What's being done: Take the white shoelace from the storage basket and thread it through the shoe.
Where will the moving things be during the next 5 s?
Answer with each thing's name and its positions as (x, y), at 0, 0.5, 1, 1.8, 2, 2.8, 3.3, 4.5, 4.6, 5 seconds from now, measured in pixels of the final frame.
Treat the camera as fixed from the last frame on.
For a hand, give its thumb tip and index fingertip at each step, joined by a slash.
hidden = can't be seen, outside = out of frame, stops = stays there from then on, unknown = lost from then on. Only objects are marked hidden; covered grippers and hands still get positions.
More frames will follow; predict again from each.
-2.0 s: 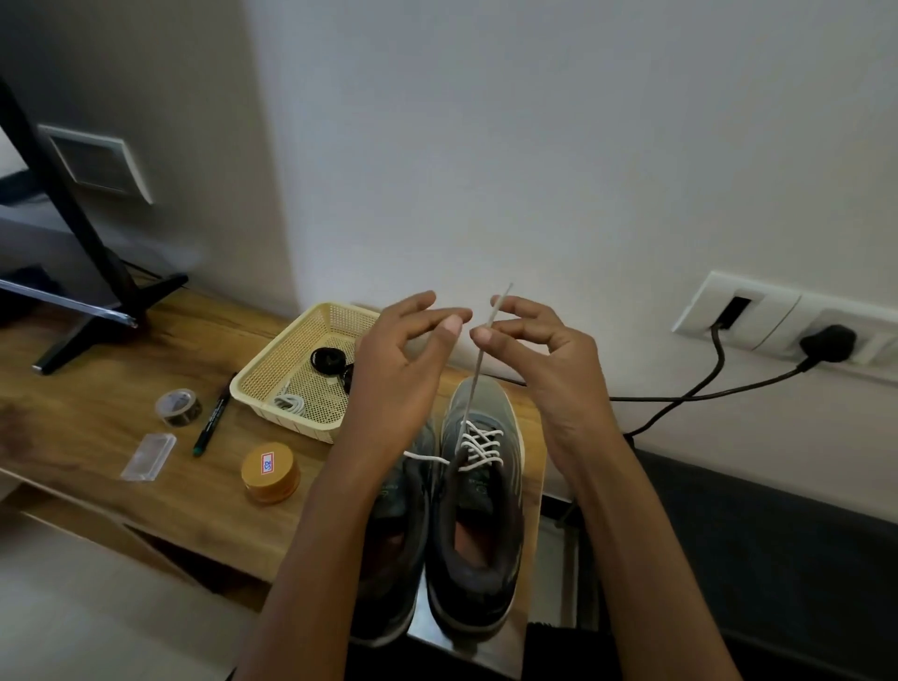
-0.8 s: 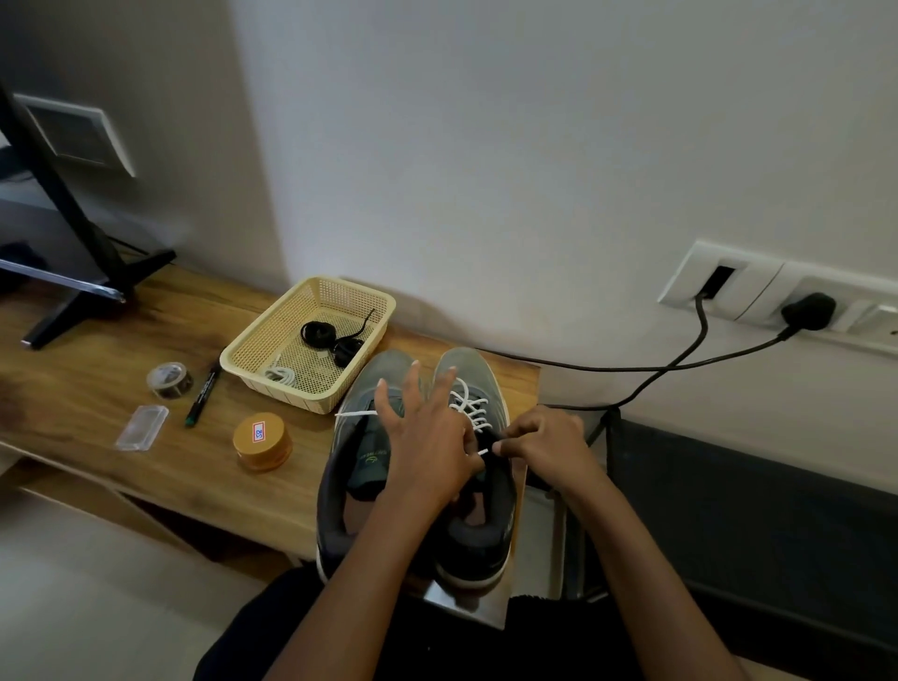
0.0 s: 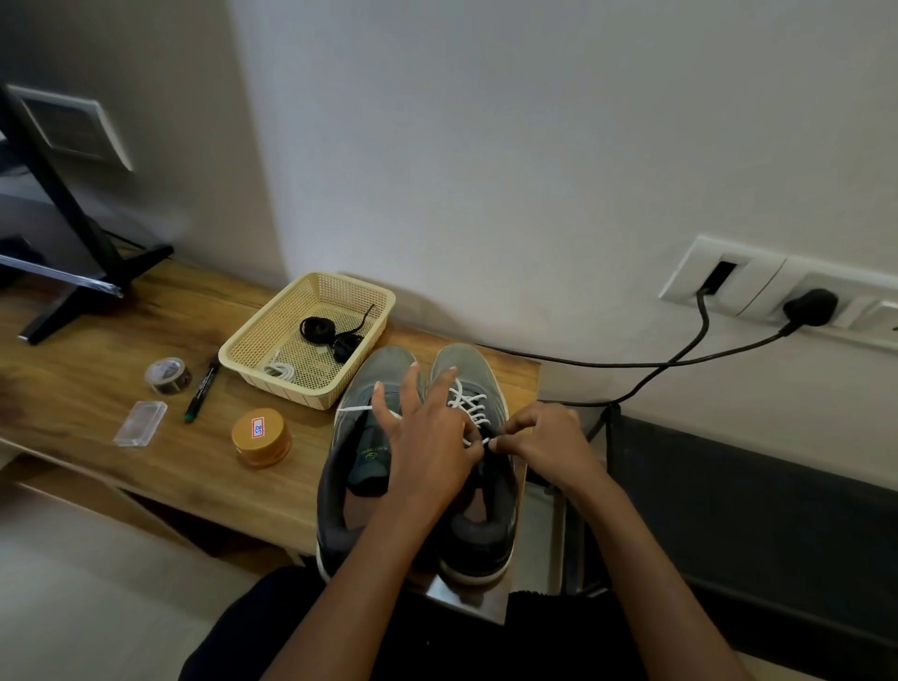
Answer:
right hand: (483, 439)/(492, 441) (501, 436)/(489, 431) (499, 438)/(489, 432) (498, 437)/(493, 432) (497, 436)/(491, 432) (494, 438)/(485, 429) (487, 435)/(482, 427) (486, 437)/(480, 434) (481, 435)/(477, 432) (494, 422)/(492, 424)

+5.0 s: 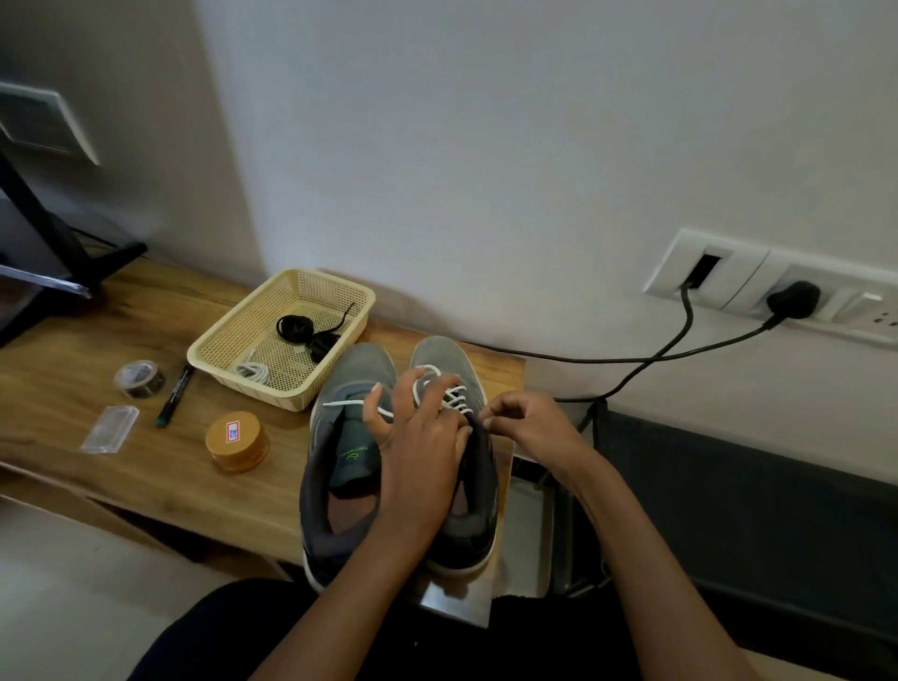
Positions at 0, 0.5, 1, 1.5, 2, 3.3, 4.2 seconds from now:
left hand: (464, 432)/(459, 438) (436, 455)/(446, 437) (460, 428)/(460, 437) (458, 436)/(452, 420) (430, 425)/(418, 409) (407, 381)/(405, 382) (439, 373)/(439, 373)
right hand: (475, 422)/(474, 423) (478, 411)/(477, 422) (475, 418)/(472, 419) (494, 397)/(492, 406) (482, 410)/(484, 412) (506, 404)/(502, 402) (463, 384)/(460, 390)

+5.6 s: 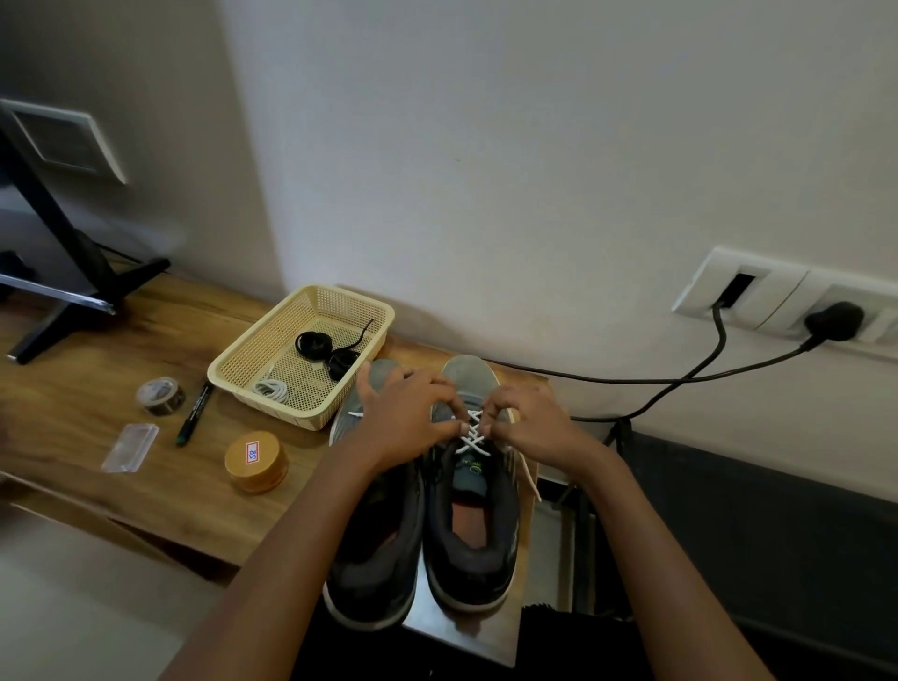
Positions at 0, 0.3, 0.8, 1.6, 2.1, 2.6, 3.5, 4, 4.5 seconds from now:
grey sneaker: (470, 489) (472, 491) (475, 492) (476, 493) (476, 493) (476, 493) (476, 489) (477, 486) (471, 441)
left hand: (469, 418)/(462, 416) (467, 457)/(439, 450) (451, 442)/(428, 445) (433, 403)/(423, 425) (496, 455)/(499, 469) (452, 442)/(466, 458) (463, 462)/(458, 446) (480, 455)/(452, 408) (346, 462)/(333, 489)
right hand: (479, 429)/(484, 432) (487, 462)/(506, 465) (500, 459)/(523, 467) (522, 449)/(521, 454) (506, 441)/(500, 438) (483, 507)/(470, 526) (487, 469)/(499, 443) (478, 473)/(506, 412) (408, 441)/(412, 434)

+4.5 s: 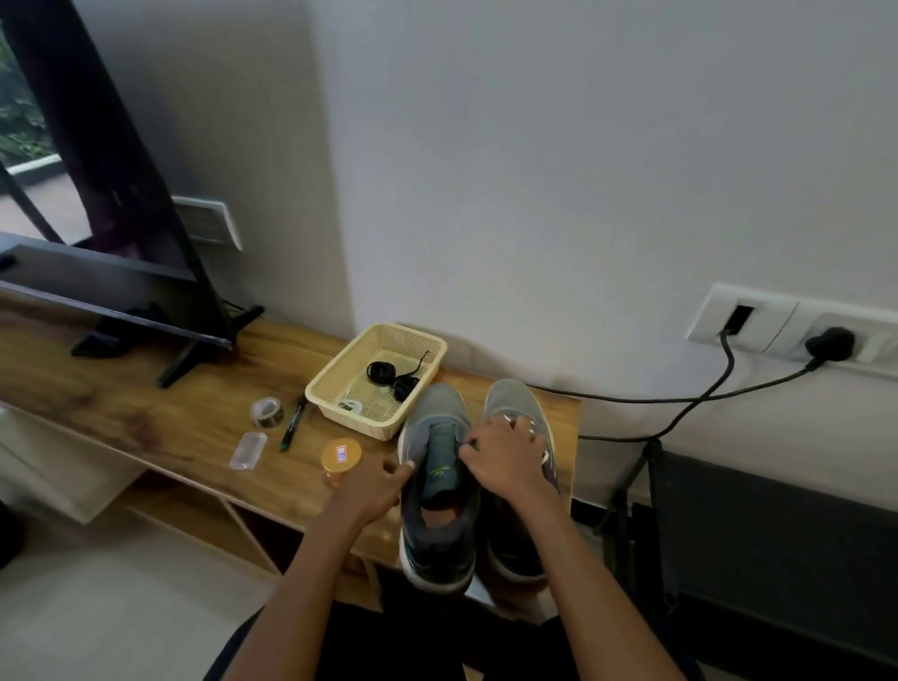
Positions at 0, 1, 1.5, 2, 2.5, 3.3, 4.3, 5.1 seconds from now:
grey sneaker: (519, 470) (519, 470) (519, 470) (519, 470) (527, 468) (506, 425) stops
white shoelace: (351, 406) (349, 386) (349, 377) (398, 395) (424, 407) (440, 387) (469, 399) (463, 395)
left hand: (416, 457)/(405, 479) (342, 392)/(354, 402) (304, 393)/(303, 379) (403, 383)/(416, 384) (437, 400)/(444, 412) (447, 385)/(445, 361) (458, 395)/(471, 349) (453, 358)/(463, 379)
right hand: (463, 441)/(465, 439) (352, 406)/(345, 415) (354, 390)/(356, 375) (513, 408)/(505, 391) (550, 459)/(543, 426) (443, 387)/(440, 377) (487, 367)/(475, 359) (464, 370)/(457, 363)

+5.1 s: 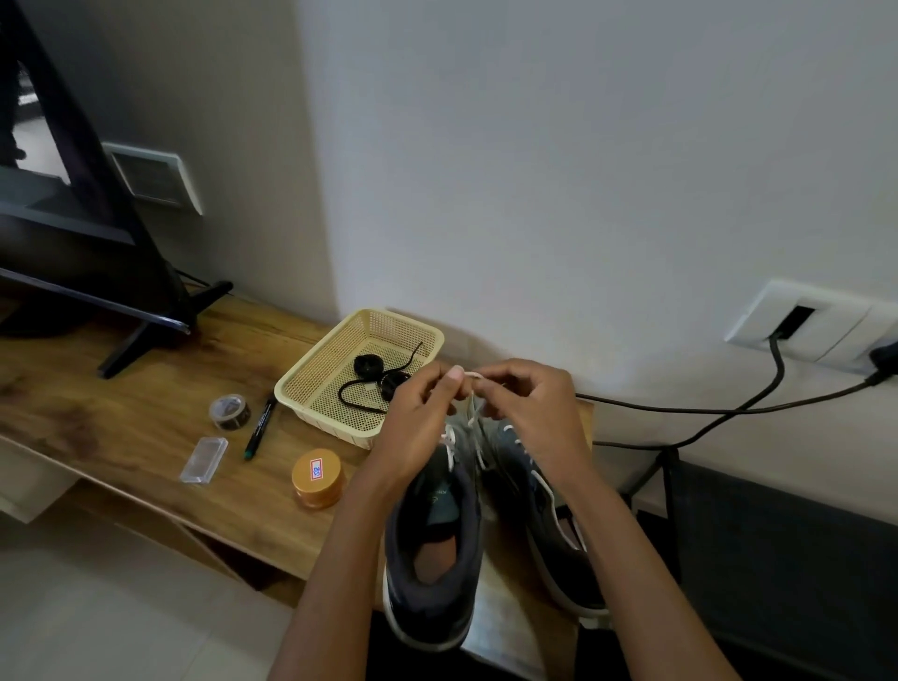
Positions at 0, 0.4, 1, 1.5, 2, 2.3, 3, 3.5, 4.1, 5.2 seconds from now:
white shoelace: (471, 414) (487, 357) (481, 377) (492, 370) (496, 375) (476, 391) (468, 385) (456, 391) (503, 430) (534, 407)
left hand: (459, 363)/(472, 392) (386, 351)/(413, 364) (456, 390)/(466, 380) (474, 374)/(488, 364) (417, 364)/(423, 359) (451, 374)/(454, 363) (377, 385)/(330, 362) (468, 408)/(411, 307) (454, 460)/(438, 467) (449, 477)/(449, 484)
right hand: (472, 379)/(465, 371) (581, 369)/(582, 355) (500, 366)/(492, 354) (503, 365)/(498, 350) (569, 378)/(571, 352) (463, 392)/(454, 370) (542, 385)/(530, 385) (454, 395)/(445, 388) (506, 386)/(492, 379) (462, 451)/(454, 454)

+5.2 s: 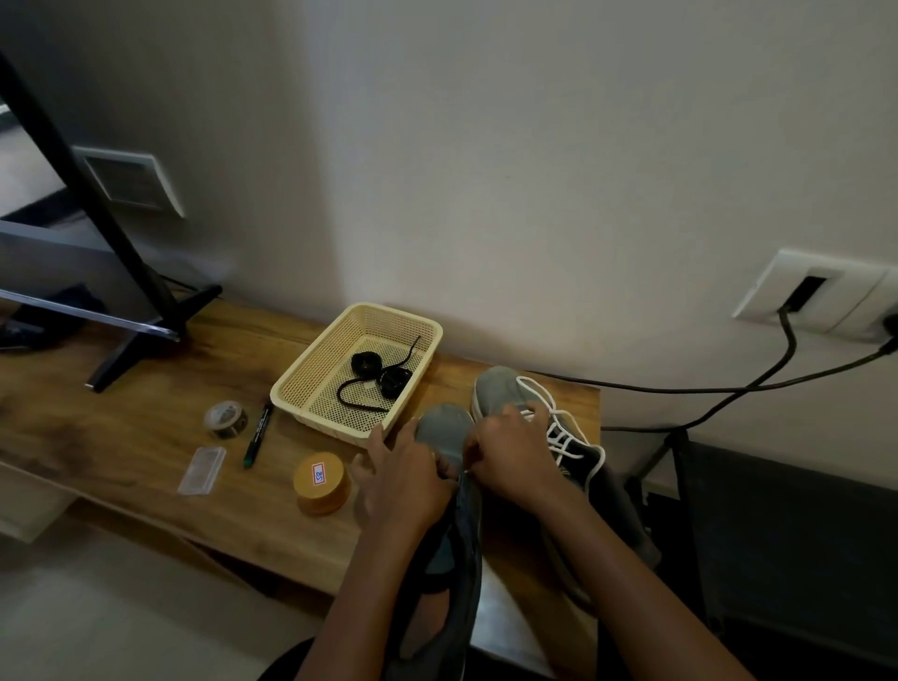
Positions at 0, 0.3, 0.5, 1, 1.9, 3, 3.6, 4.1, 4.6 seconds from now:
white shoelace: (540, 396) (538, 394) (538, 394) (536, 394) (535, 394) (536, 394) (536, 394) (532, 396) (442, 463)
left hand: (456, 473)/(456, 480) (458, 470)/(461, 475) (460, 473)/(462, 475) (453, 475)/(455, 460) (448, 482)/(460, 475) (445, 460)/(446, 463) (445, 460)/(438, 454) (435, 458)/(426, 432) (404, 440)/(404, 454)
right hand: (468, 446)/(460, 449) (469, 447)/(461, 449) (469, 446)/(463, 451) (460, 467)/(460, 467) (471, 464)/(465, 466) (465, 454)/(462, 462) (444, 449)/(470, 445) (435, 462)/(474, 448) (464, 460)/(468, 437)

